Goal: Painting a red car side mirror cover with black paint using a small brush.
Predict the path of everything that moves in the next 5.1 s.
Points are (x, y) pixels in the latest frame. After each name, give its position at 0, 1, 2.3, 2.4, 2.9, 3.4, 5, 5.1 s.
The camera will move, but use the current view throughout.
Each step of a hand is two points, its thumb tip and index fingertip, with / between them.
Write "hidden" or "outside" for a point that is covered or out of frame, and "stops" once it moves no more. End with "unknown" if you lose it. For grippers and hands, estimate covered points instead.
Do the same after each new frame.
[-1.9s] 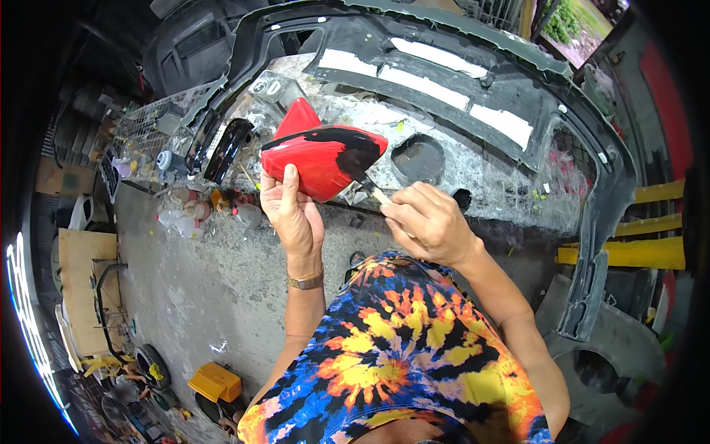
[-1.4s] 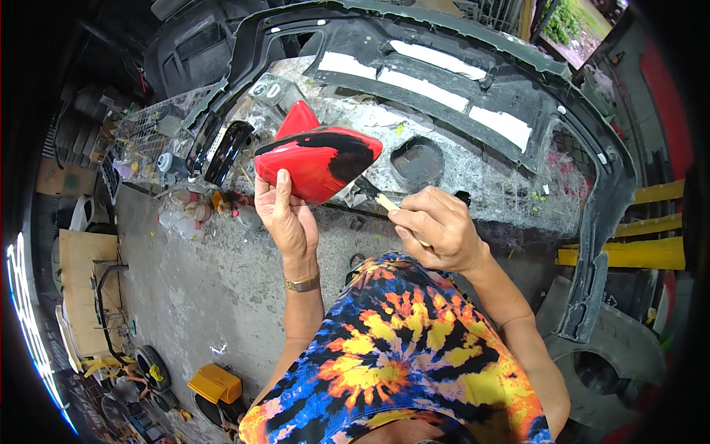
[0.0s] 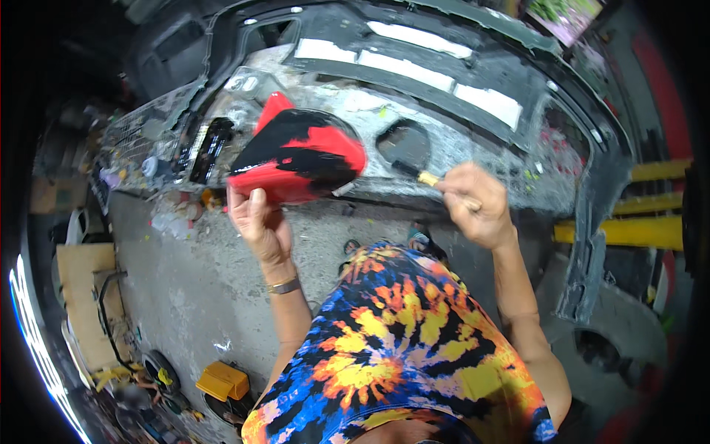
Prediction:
red and black side mirror cover: (300, 159) (336, 161) (363, 148) (359, 146) (353, 146) (343, 148) (335, 147) (336, 145)
small wooden-handled paintbrush: (434, 182) (447, 183) (436, 184) (444, 179) (425, 176) (421, 187) (439, 155) (444, 145)
left hand: (257, 189)/(242, 164) (284, 203)/(272, 175) (312, 163)/(312, 139) (309, 160)/(308, 139) (313, 151)/(309, 132) (299, 152)/(296, 130) (268, 176)/(261, 147) (266, 179)/(259, 148)
right hand: (450, 191)/(445, 189) (452, 179)/(450, 180) (443, 190)/(442, 186) (452, 187)/(452, 182) (429, 191)/(430, 181) (425, 200)/(431, 193) (448, 147)/(441, 151) (454, 138)/(448, 141)

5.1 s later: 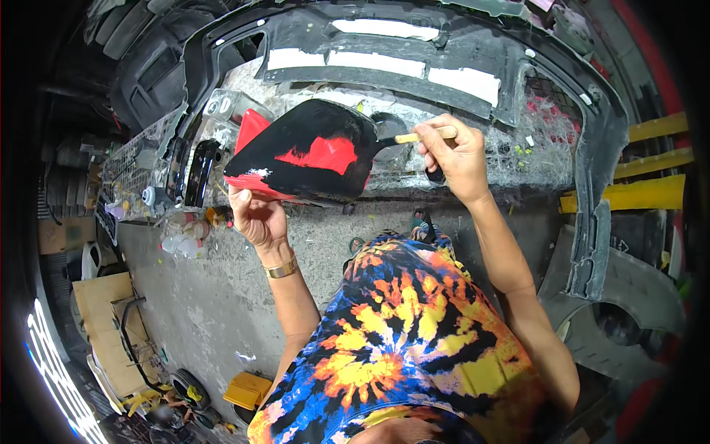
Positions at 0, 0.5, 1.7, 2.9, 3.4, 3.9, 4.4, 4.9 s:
red and black side mirror cover: (307, 154) (302, 153) (297, 160) (292, 174) (292, 180) (297, 186) (298, 183) (300, 190)
small wooden-handled paintbrush: (413, 138) (390, 205) (392, 182) (378, 152) (384, 150) (363, 184) (373, 186) (357, 203)
left hand: (245, 197)/(235, 170) (243, 194)/(231, 170) (262, 150)/(261, 139) (234, 215)/(226, 190) (230, 224)/(223, 197) (241, 220)/(236, 194) (243, 220)/(236, 194) (252, 221)/(246, 191)
right hand: (422, 129)/(416, 133) (390, 217)/(393, 203) (407, 200)/(404, 193) (383, 148)/(381, 151) (394, 141)/(389, 144) (368, 177)/(365, 179) (378, 187)/(377, 183) (362, 201)/(358, 196)

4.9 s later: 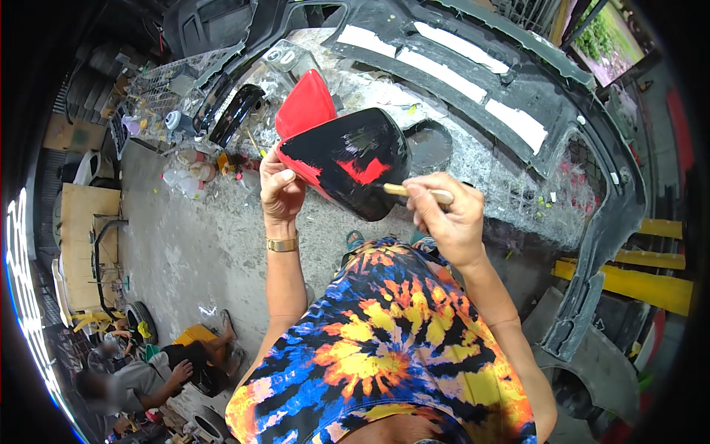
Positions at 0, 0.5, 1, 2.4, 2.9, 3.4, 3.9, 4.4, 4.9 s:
small wooden-handled paintbrush: (407, 192) (402, 196) (415, 162) (373, 214) (408, 157) (394, 167) (371, 207) (426, 141) (378, 187)
left hand: (288, 174)/(293, 143) (289, 173)/(295, 142) (287, 179)/(293, 143) (294, 176)/(298, 146) (296, 178)/(301, 155) (300, 179)/(303, 159) (309, 178)/(313, 155) (309, 182)/(314, 159) (309, 185)/(312, 165)
right hand: (413, 191)/(410, 186) (403, 201)/(406, 191) (423, 159)/(419, 161) (380, 215)/(379, 207) (415, 161)/(411, 157) (404, 162)/(399, 165) (374, 208)/(375, 200) (433, 137)/(427, 139) (391, 182)/(384, 182)

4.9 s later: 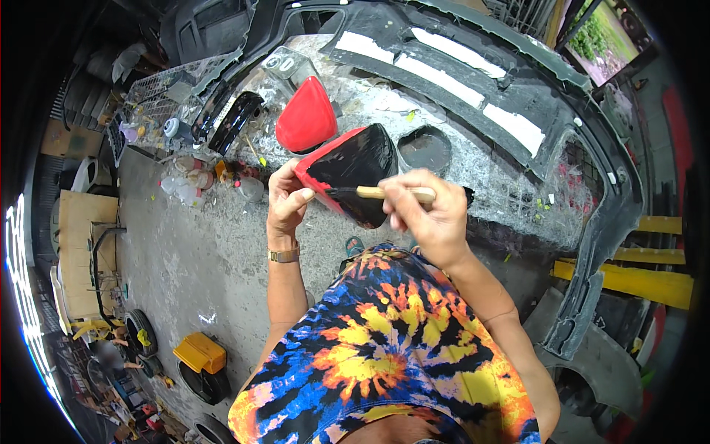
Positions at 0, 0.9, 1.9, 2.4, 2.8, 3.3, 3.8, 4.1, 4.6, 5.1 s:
red and black side mirror cover: (351, 172) (350, 176) (315, 184) (314, 197) (309, 195) (314, 193) (306, 195) (321, 173) (316, 190) (313, 191)
small wooden-handled paintbrush: (379, 193) (382, 189) (391, 203) (436, 155) (460, 152) (428, 172) (459, 147) (388, 215) (429, 161) (430, 165)
left hand: (310, 192)/(313, 172) (308, 204)/(308, 186) (242, 213)/(240, 183) (240, 218)/(243, 184) (237, 211)/(239, 179) (232, 217)/(234, 185) (228, 209)/(231, 172) (248, 197)/(249, 160) (236, 207)/(240, 174) (232, 212)/(236, 181)
right hand: (393, 188)/(385, 189) (395, 186)/(389, 185) (405, 196)/(396, 200) (445, 148)/(438, 153) (476, 145)/(467, 147) (435, 168)/(431, 170) (472, 140)/(463, 142) (395, 210)/(389, 208) (438, 155)/(432, 158) (445, 157)/(436, 159)

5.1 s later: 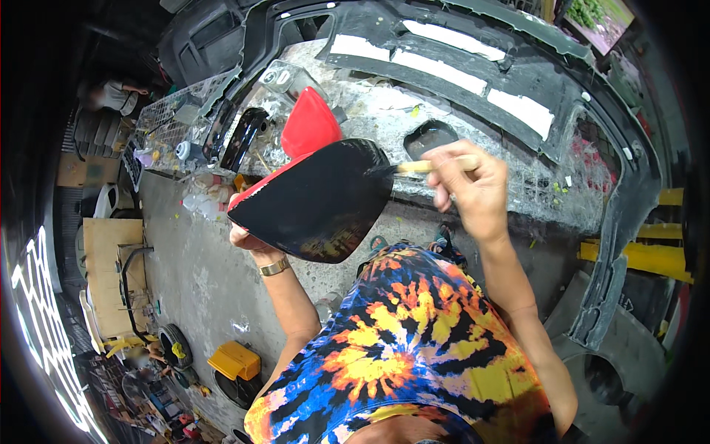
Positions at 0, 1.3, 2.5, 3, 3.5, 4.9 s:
red and black side mirror cover: (317, 201) (304, 212) (311, 177) (309, 170) (297, 159) (310, 161)
small wooden-handled paintbrush: (422, 166) (420, 176) (341, 185) (368, 188) (382, 175) (485, 181)
left hand: (243, 229)/(243, 200) (236, 222)/(248, 189) (279, 181)/(280, 167) (276, 179)/(274, 165) (262, 179)/(255, 164) (262, 188)/(254, 170)
right hand: (436, 156)/(428, 159) (429, 168)/(422, 171) (350, 201)/(346, 186) (380, 201)/(376, 185) (400, 176)/(393, 169) (486, 181)/(486, 179)

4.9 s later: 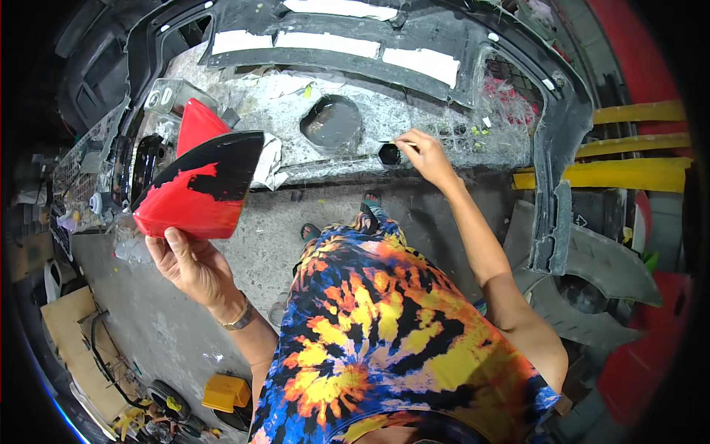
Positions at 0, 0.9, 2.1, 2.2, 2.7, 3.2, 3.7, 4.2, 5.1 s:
red and black side mirror cover: (205, 186) (268, 154) (229, 141) (229, 140) (231, 148) (219, 154) (209, 157) (201, 156) (208, 157)
small wooden-handled paintbrush: (399, 144) (442, 133) (306, 169) (314, 173) (307, 145) (296, 186) (297, 189) (299, 194) (264, 186)
left hand: (166, 235)/(153, 218) (234, 172)/(229, 151) (185, 163)/(182, 141) (184, 160)/(182, 140) (191, 173)/(187, 152) (181, 182)/(174, 161) (168, 186)/(161, 167) (158, 188)/(151, 170) (166, 189)/(157, 166)
right hand: (401, 144)/(401, 142) (462, 136)/(450, 132) (322, 187)/(317, 177) (332, 192)/(327, 180) (320, 150)/(318, 144) (307, 194)/(305, 184) (314, 202)/(302, 196) (319, 210)/(310, 206) (292, 202)/(283, 198)

